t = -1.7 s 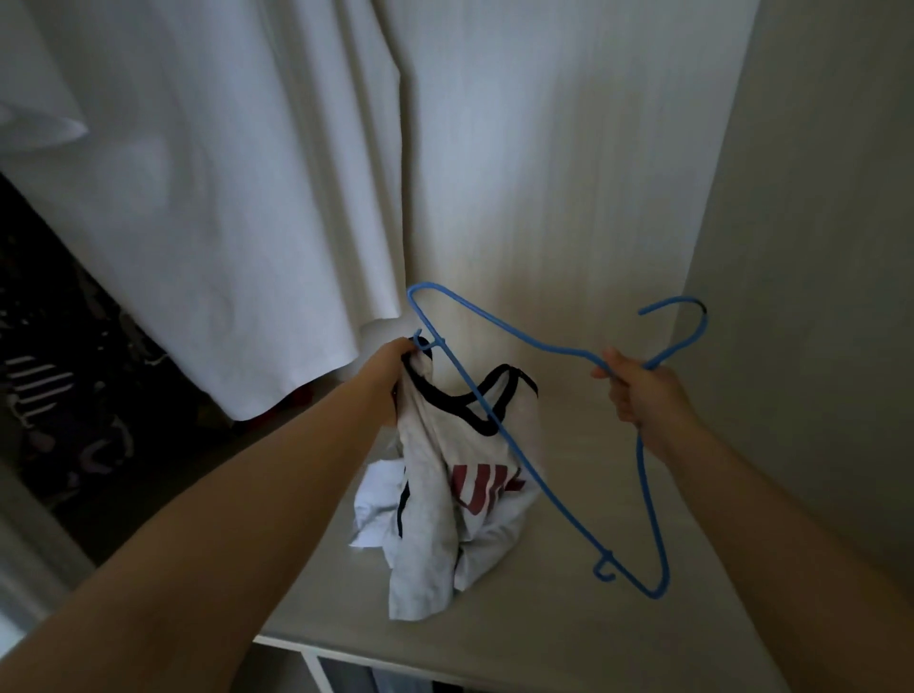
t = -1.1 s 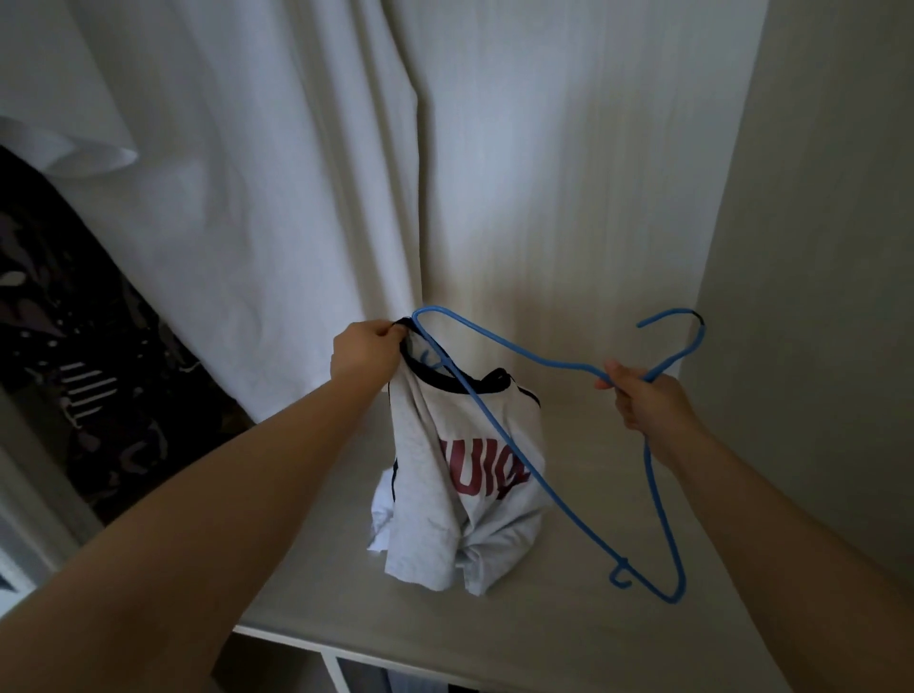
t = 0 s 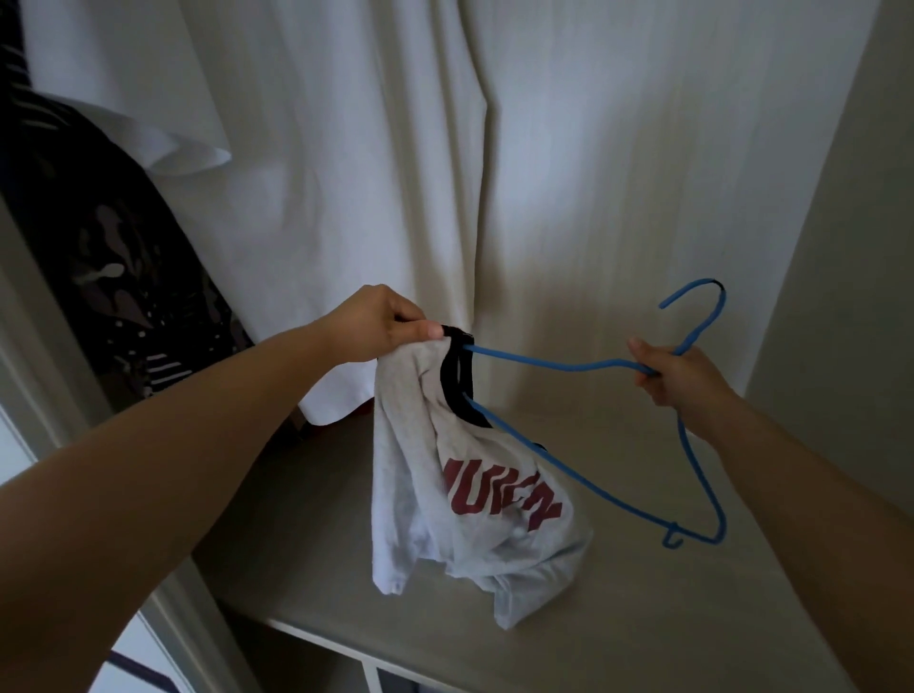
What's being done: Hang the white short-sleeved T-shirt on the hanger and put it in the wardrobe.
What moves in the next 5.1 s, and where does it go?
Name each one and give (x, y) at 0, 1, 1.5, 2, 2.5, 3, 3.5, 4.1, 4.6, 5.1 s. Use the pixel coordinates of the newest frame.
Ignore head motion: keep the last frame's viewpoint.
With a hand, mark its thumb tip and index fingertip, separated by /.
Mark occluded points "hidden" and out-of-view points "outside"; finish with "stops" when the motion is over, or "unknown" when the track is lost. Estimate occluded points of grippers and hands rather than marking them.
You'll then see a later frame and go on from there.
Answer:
white T-shirt with red lettering and black trim: (464, 493) (469, 486) (463, 475) (464, 466) (447, 462) (465, 449) (483, 435) (506, 418) (520, 425) (520, 370)
blue wire hanger: (614, 393) (546, 341) (500, 324) (474, 313) (423, 299) (421, 311) (449, 298) (493, 273) (532, 274) (578, 183)
left hand: (442, 329)/(416, 342) (511, 344)/(483, 360) (489, 323)/(469, 346) (462, 313)/(453, 341) (406, 303)/(398, 334) (404, 317)/(402, 329) (437, 304)/(432, 310) (478, 275)/(472, 295) (477, 279)/(474, 306) (420, 205)/(429, 225)
right hand: (624, 337)/(634, 380) (537, 301)/(549, 338) (523, 315)/(513, 321) (519, 353)/(509, 334) (504, 416)/(506, 429) (610, 388)/(589, 381) (629, 334)/(611, 339) (583, 300)/(555, 308) (554, 296)/(549, 312) (597, 210)/(589, 233)

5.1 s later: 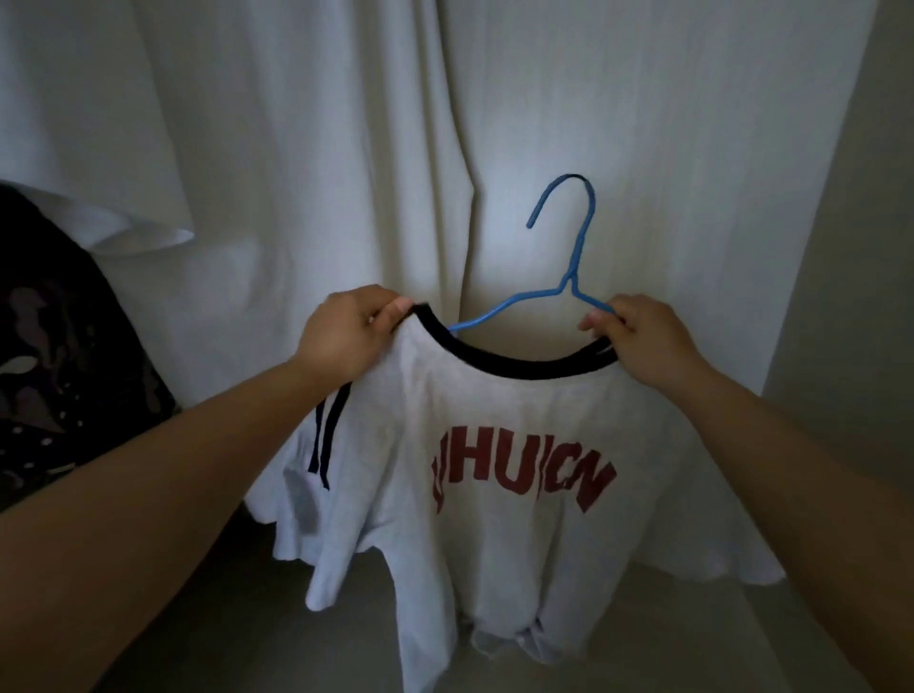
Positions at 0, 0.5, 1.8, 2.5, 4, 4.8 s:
white T-shirt with red lettering and black trim: (507, 479) (524, 425) (486, 399) (479, 421) (564, 407) (571, 374)
blue wire hanger: (571, 280) (577, 163) (471, 98) (475, 134) (595, 89) (557, 31)
left hand: (404, 292)/(411, 312) (417, 246)/(397, 273) (387, 153)/(398, 175) (388, 183)/(391, 195) (453, 153)/(459, 160) (467, 122)/(470, 114)
right hand: (590, 306)/(580, 328) (601, 190)/(597, 232) (688, 181)/(668, 209) (662, 223)/(652, 251) (662, 147)/(642, 159) (769, 132)/(781, 154)

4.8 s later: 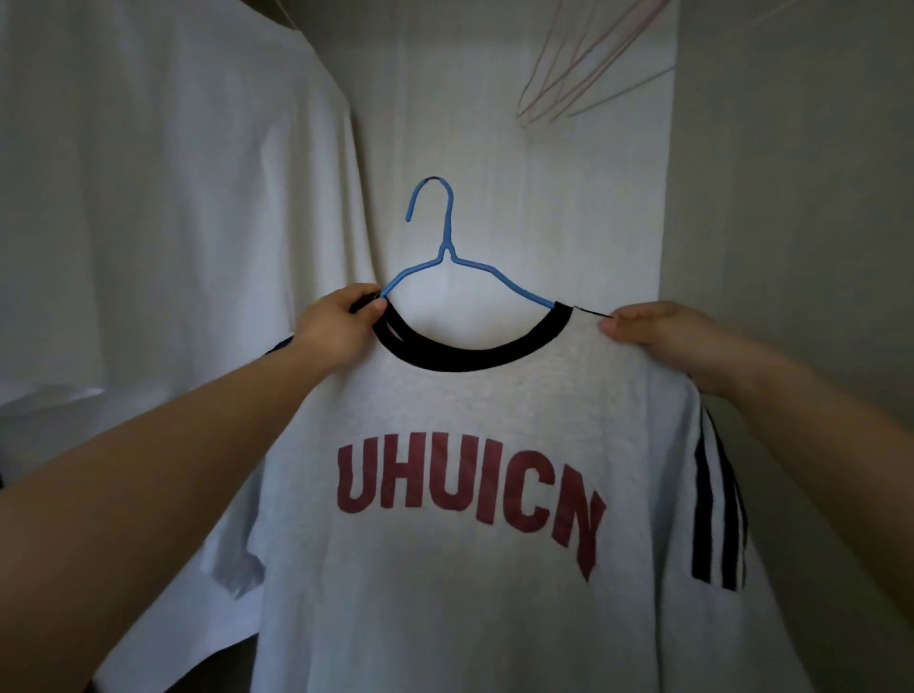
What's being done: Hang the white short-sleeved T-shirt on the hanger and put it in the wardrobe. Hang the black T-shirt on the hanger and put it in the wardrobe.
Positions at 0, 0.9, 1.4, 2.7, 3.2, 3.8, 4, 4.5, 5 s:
white T-shirt with red lettering and black trim: (471, 514) (442, 248) (404, 188) (341, 219) (242, 253) (222, 262) (224, 254) (224, 254) hidden
blue wire hanger: (447, 250) (471, 14) outside outside outside outside outside hidden hidden
left hand: (381, 298)/(385, 290) (470, 286)/(395, 210) (402, 238)/(377, 165) (339, 134)/(345, 88) (268, 197)/(245, 182) (203, 265)/(184, 203) (176, 340)/(160, 298) outside unknown
right hand: (593, 329)/(601, 347) (494, 119)/(496, 144) (474, 72)/(481, 101) outside outside (214, 122)/(229, 92) (261, 278)/(267, 236) outside/(204, 652) unknown

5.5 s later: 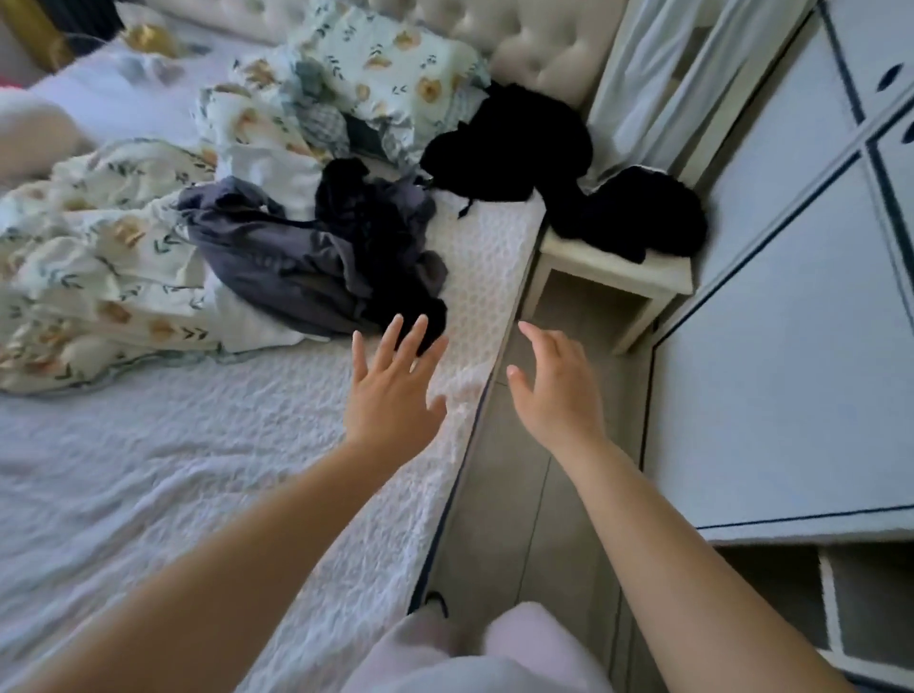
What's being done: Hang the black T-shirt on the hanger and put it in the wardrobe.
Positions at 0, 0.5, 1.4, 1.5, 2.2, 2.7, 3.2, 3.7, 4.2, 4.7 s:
black T-shirt: (378, 250) (378, 250) (378, 250) (378, 250) (378, 250) (370, 247) (370, 227) (374, 221) (366, 204) (380, 198)
left hand: (448, 385)/(442, 322) (396, 340)/(374, 297) (370, 265)/(354, 240) (368, 259)/(351, 236) (366, 222)/(347, 223) (354, 225)/(358, 225) (337, 187)/(347, 190) (355, 125)/(366, 137) (307, 106)/(315, 127) (355, 83)/(334, 79)
right hand: (512, 357)/(524, 313) (430, 301)/(421, 276) (402, 254)/(397, 246) (400, 247)/(394, 242) (379, 215)/(372, 210) (399, 200)/(398, 203) (429, 116)/(427, 113) (377, 150)/(372, 136) (402, 94)/(397, 106) (348, 44)/(358, 55)

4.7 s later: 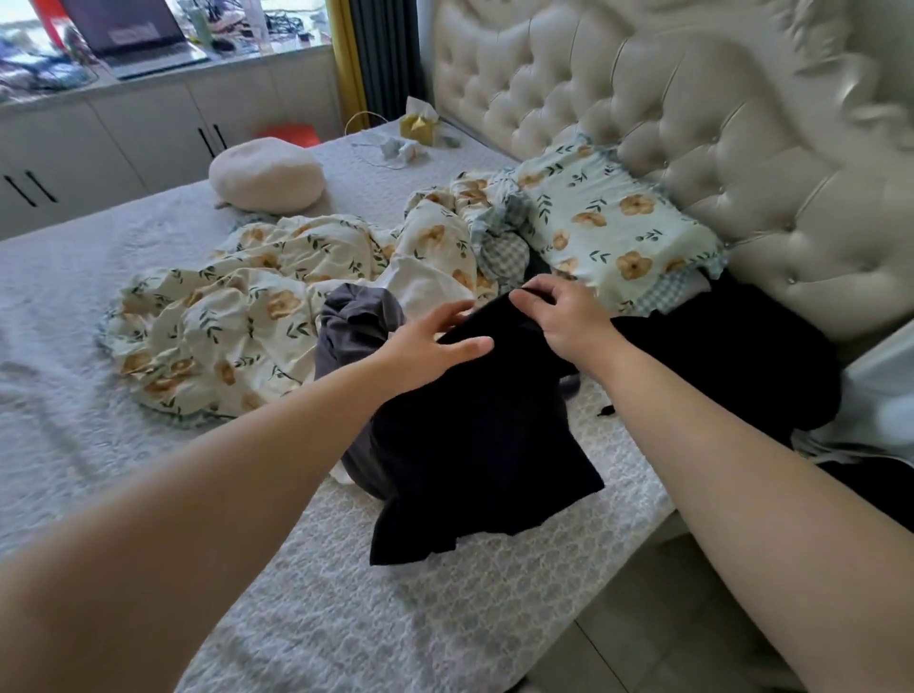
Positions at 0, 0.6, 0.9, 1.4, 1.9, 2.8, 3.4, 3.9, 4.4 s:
black T-shirt: (478, 436) (480, 433) (490, 434) (508, 428) (501, 458) (500, 450) (522, 413) (532, 450) (518, 459)
left hand: (491, 337)/(479, 308) (489, 313)/(494, 326) (496, 348)/(476, 344) (489, 330)/(475, 325) (514, 327)/(530, 314) (526, 316)/(510, 333) (456, 320)/(438, 324) (537, 373)/(527, 362) (512, 369)/(512, 373)
right hand: (507, 289)/(512, 306) (514, 385)/(514, 383) (543, 338)/(541, 345) (589, 334)/(591, 336) (520, 365)/(533, 358) (512, 408)/(513, 385) (564, 305)/(554, 310) (521, 340)/(521, 342) (529, 385)/(523, 376)

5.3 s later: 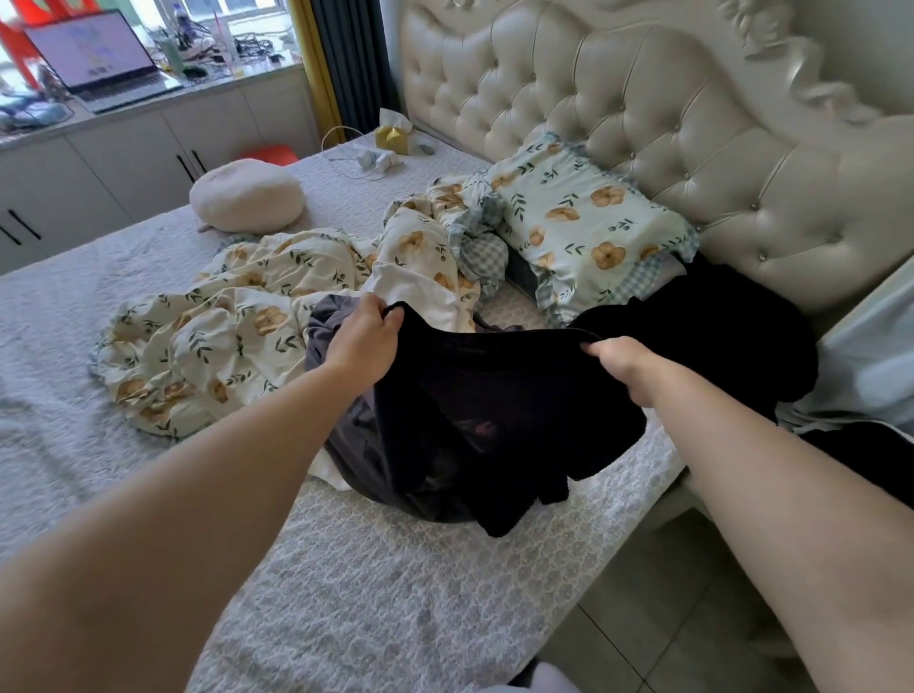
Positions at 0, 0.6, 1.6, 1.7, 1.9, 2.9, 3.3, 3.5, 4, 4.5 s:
black T-shirt: (507, 414) (492, 440) (458, 470) (461, 473) (464, 490) outside hidden hidden hidden hidden
left hand: (395, 302)/(386, 315) (449, 316)/(440, 330) (397, 339)/(373, 351) (407, 339)/(402, 375) (459, 363)/(456, 389) outside unknown
right hand: (573, 345)/(571, 361) (463, 416)/(465, 397) (511, 383)/(507, 389) (503, 391)/(502, 392) (481, 417)/(485, 389) outside unknown

